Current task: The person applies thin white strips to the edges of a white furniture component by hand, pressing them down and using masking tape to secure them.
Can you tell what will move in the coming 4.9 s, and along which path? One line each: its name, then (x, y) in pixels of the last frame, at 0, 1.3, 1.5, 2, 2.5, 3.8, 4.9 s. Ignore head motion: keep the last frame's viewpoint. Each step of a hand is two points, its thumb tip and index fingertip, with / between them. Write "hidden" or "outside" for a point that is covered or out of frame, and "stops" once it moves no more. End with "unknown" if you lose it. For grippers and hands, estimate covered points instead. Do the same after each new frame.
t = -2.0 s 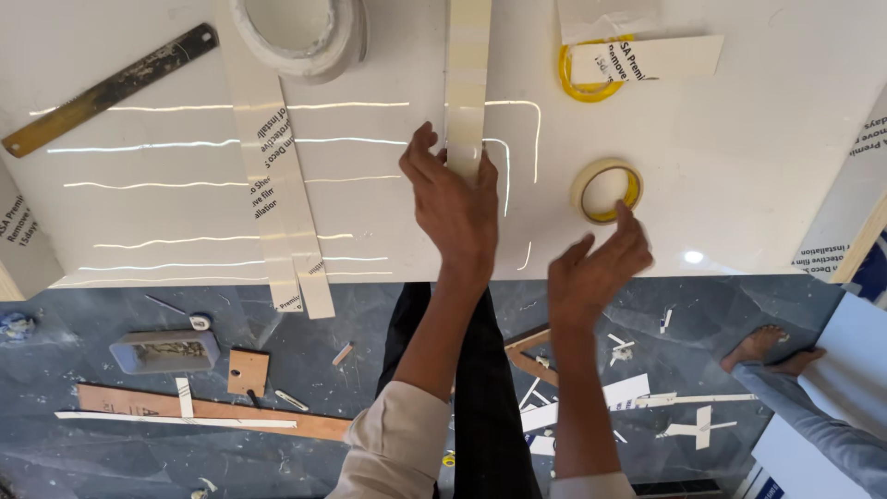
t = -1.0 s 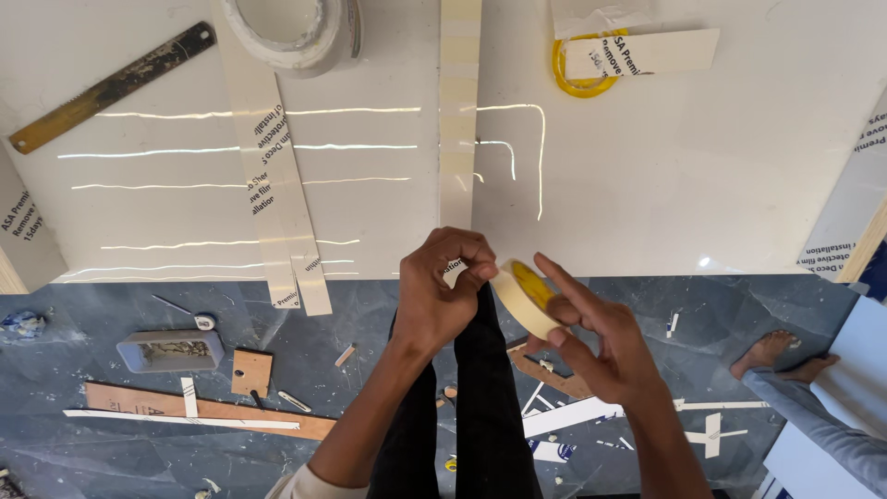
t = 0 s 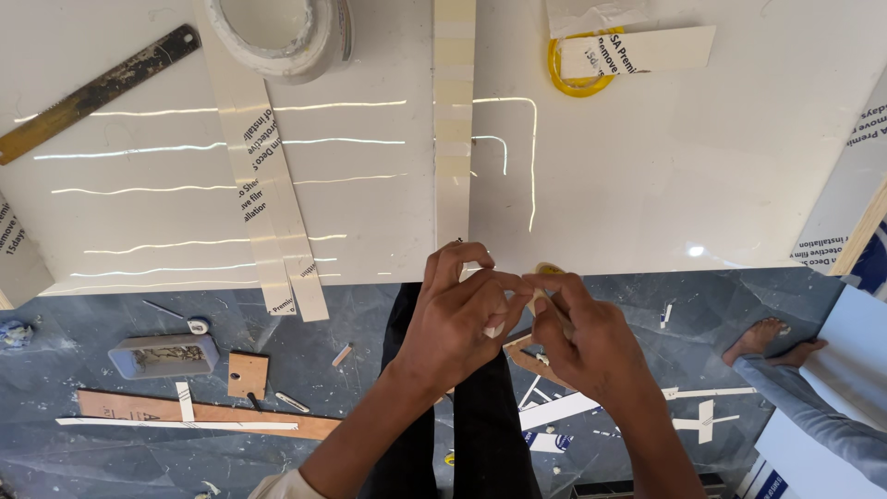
masking tape roll with yellow core: (549, 284) (606, 189) (606, 189) (606, 189) (606, 189) (572, 258) (556, 297)
short piece of masking tape: (499, 322) (454, 237) (462, 210) (463, 202) (460, 198) hidden hidden
left hand: (525, 295)/(481, 323) (439, 249)/(416, 245) (430, 207)/(420, 216) (435, 192)/(424, 202) (439, 187)/(438, 198) (551, 280)/(556, 259) (540, 316)/(502, 334)
right hand: (541, 308)/(536, 280) (489, 230)/(491, 225) (493, 205)/(494, 205) (494, 194)/(487, 201) (479, 187)/(473, 199) (559, 301)/(566, 275) (551, 319)/(546, 301)

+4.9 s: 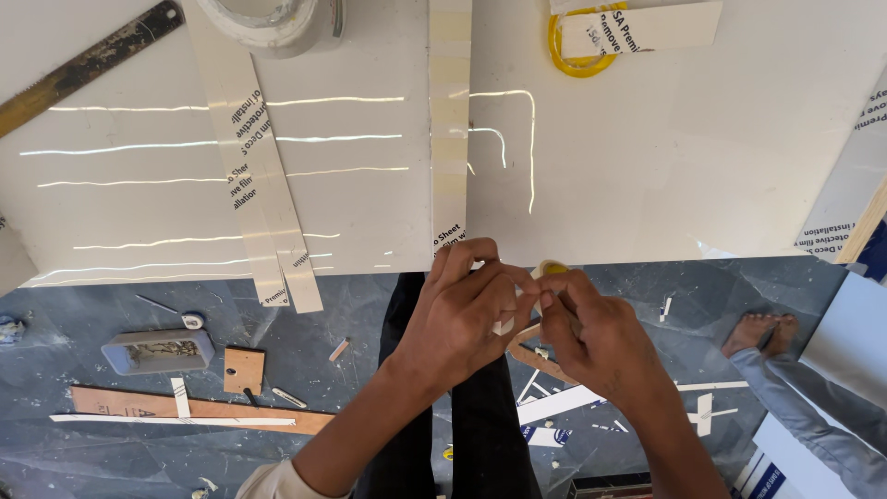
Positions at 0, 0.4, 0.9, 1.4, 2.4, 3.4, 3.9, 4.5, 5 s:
masking tape roll with yellow core: (553, 281) (594, 221) (599, 185) (599, 185) (599, 185) (599, 185) (574, 223) (504, 312) (518, 326)
short piece of masking tape: (507, 319) (469, 291) (450, 286) (460, 229) (457, 216) hidden hidden hidden hidden
left hand: (536, 300)/(497, 317) (506, 307)/(463, 301) (460, 294)/(448, 288) (431, 223)/(424, 232) (437, 198)/(439, 212) (471, 208)/(426, 193) (514, 252)/(516, 216) (478, 310)/(480, 304) (464, 326)/(442, 323)
right hand: (548, 303)/(543, 285) (560, 244)/(561, 200) (489, 266)/(488, 260) (486, 222)/(489, 225) (472, 207)/(470, 211) (569, 221)/(580, 221) (563, 252)/(568, 237) (509, 356)/(508, 284) (510, 326)/(508, 297)

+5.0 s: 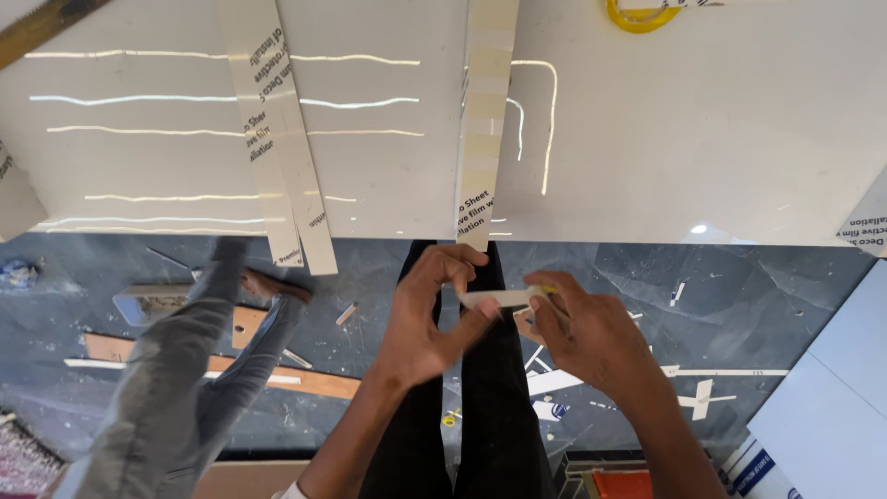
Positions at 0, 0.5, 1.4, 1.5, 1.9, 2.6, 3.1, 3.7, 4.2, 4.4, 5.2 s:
masking tape roll with yellow core: (543, 305) (556, 299) (623, 220) (632, 211) (637, 198) (637, 198) (637, 198) (637, 198) (637, 198) (626, 220) (602, 327)
short piece of masking tape: (496, 298) (494, 320) (482, 273) (475, 270) (464, 280) (480, 225) (483, 225) (477, 228) hidden hidden hidden
left hand: (486, 302)/(463, 297) (520, 310)/(488, 321) (503, 304)/(460, 297) (491, 296)/(453, 290) (466, 296)/(439, 293) (455, 215)/(438, 218) (464, 209)/(441, 212) (453, 201)/(434, 217) (506, 209)/(453, 187) (527, 236)/(503, 202) (549, 320)/(534, 313)
right hand: (532, 304)/(531, 274) (530, 321)/(532, 265) (587, 235)/(593, 212) (594, 223)/(605, 192) (511, 262)/(506, 251) (514, 220)/(512, 223) (503, 215)/(496, 218) (495, 216)/(490, 259) (615, 243)/(630, 218) (602, 251)/(615, 240) (583, 324)/(574, 299)

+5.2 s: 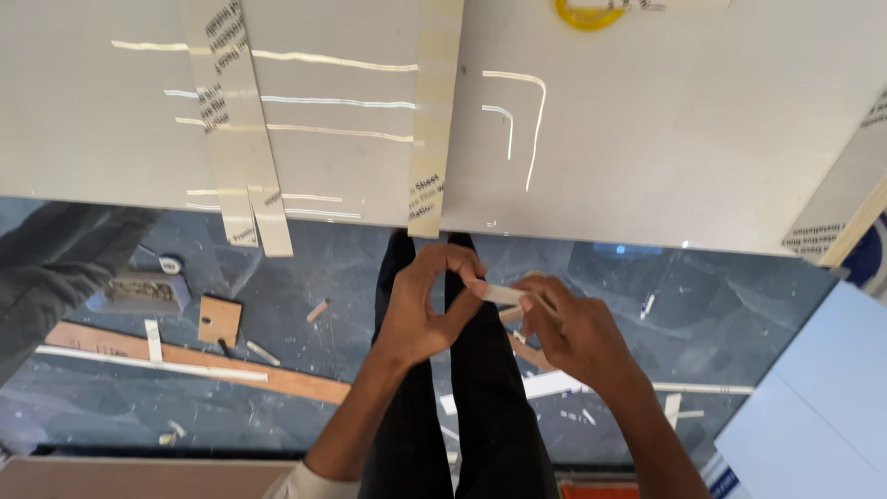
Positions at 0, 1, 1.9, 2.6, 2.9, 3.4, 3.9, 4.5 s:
masking tape roll with yellow core: (541, 305) (579, 194) (632, 175) (632, 175) (632, 175) (632, 175) (632, 175) (550, 236)
short piece of masking tape: (502, 294) (455, 300) (447, 243) (450, 205) (461, 197) (459, 200) hidden hidden
left hand: (485, 293)/(468, 285) (458, 318)/(427, 314) (452, 234)/(433, 217) (465, 188)/(442, 145) (477, 190)/(446, 127) (473, 216)/(462, 184) (452, 204)/(451, 170) (517, 271)/(502, 228)
right hand: (524, 304)/(518, 280) (540, 224)/(539, 178) (460, 257)/(455, 246) (452, 225)/(442, 225) (451, 220)/(459, 215) (445, 221)/(451, 207) (536, 248)/(545, 244) (534, 266)/(541, 248)

